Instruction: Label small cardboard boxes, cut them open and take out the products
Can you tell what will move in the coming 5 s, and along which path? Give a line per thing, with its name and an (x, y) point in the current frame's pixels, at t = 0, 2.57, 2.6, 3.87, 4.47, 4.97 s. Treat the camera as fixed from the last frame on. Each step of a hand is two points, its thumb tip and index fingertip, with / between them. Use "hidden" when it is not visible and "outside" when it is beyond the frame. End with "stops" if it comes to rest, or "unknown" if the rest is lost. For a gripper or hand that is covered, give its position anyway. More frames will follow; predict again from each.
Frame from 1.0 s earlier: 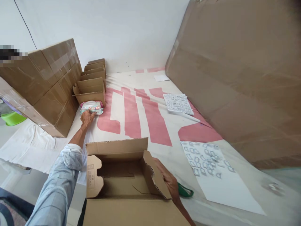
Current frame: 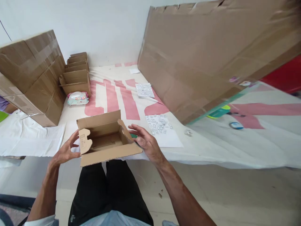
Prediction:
open empty cardboard box: (106, 139) (90, 111) (88, 110) (69, 102) stops
left hand: (82, 152)/(80, 128) (87, 151)/(87, 144) (87, 151)/(87, 144) (84, 121)/(83, 115) (90, 133)/(90, 129) (90, 133)/(90, 129)
right hand: (135, 136)/(129, 126) (106, 113)/(108, 117) (103, 111)/(105, 116) (135, 139)/(133, 134) (154, 138)/(153, 134) (156, 139)/(154, 135)

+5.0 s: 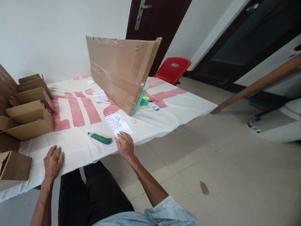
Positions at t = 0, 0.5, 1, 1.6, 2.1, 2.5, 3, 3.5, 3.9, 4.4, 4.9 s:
small taped cardboard box: (12, 169) (12, 169) (12, 169) (12, 169) (12, 169) (12, 169) (12, 169) (2, 180) (48, 160) (66, 153) (73, 148)
left hand: (61, 153)/(60, 148) (61, 153)/(61, 149) (62, 157)/(63, 153) (65, 165)/(66, 160) (54, 177)/(55, 171) (42, 184)/(43, 180) (33, 191)/(33, 187) outside (13, 178)/(18, 174) (48, 180)/(43, 160) (54, 179)/(40, 156)
right hand: (117, 138)/(115, 135) (117, 138)/(116, 134) (106, 144)/(106, 141) (111, 146)/(112, 143) (111, 145)/(112, 141) (113, 142)/(114, 138) (112, 148)/(113, 144) (110, 150)/(111, 144) (97, 151)/(98, 143) (77, 159)/(75, 146) (85, 153)/(86, 142)

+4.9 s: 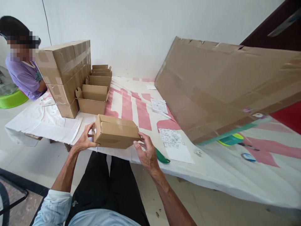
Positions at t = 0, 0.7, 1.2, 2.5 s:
small white sticker label: hidden (110, 130) (118, 131) (120, 132)
left hand: (99, 144)/(95, 122) (110, 147)/(104, 122) (115, 148)/(112, 122) (116, 148)/(114, 122)
right hand: (134, 141)/(137, 133) (134, 130)/(132, 126) (119, 127)/(118, 130) (121, 125)/(118, 131)

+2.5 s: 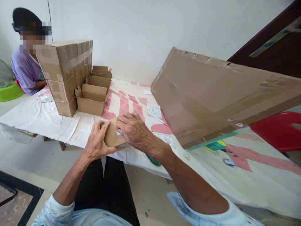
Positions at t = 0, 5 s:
right hand: (120, 126)/(117, 132) (184, 150)/(184, 150)

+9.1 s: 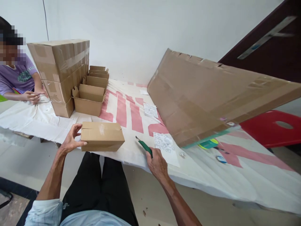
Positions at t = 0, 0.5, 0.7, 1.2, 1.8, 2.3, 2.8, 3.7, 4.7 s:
small taped cardboard box: (102, 136) (104, 137) (103, 138) (103, 138) (105, 138) (107, 138) stops
green utility knife: (145, 146) (121, 130) (117, 128) (114, 127) (120, 126) (131, 128) (137, 129) (156, 130) (144, 119)
left hand: (87, 143)/(82, 126) (88, 147)/(86, 130) (88, 148)/(87, 130) (88, 148)/(87, 130) (88, 148)/(87, 130) (91, 148)/(90, 130) (91, 148)/(90, 130) (91, 147)/(91, 129) (91, 148)/(90, 123)
right hand: (147, 153)/(145, 150) (123, 130)/(121, 132) (119, 128)/(118, 131) (115, 127)/(115, 130) (120, 125)/(120, 129) (133, 128)/(131, 131) (139, 129)/(137, 132) (157, 131)/(153, 133) (145, 123)/(141, 121)

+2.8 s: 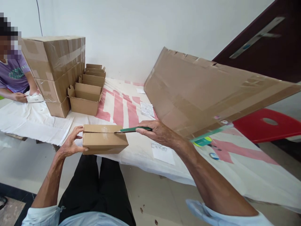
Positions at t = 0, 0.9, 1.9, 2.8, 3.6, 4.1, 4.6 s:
green utility knife: (134, 129) (153, 130) (141, 118) (137, 152) stops
left hand: (88, 149)/(86, 130) (88, 148)/(87, 129) (88, 149)/(86, 124) (83, 136)/(87, 124) (91, 149)/(87, 122) (91, 147)/(86, 122) (88, 148)/(85, 124)
right hand: (136, 129)/(134, 132) (154, 131)/(150, 133) (142, 123)/(138, 121) (125, 146)/(123, 144) (116, 151)/(110, 147) (114, 141)/(115, 141) (110, 143)/(108, 140)

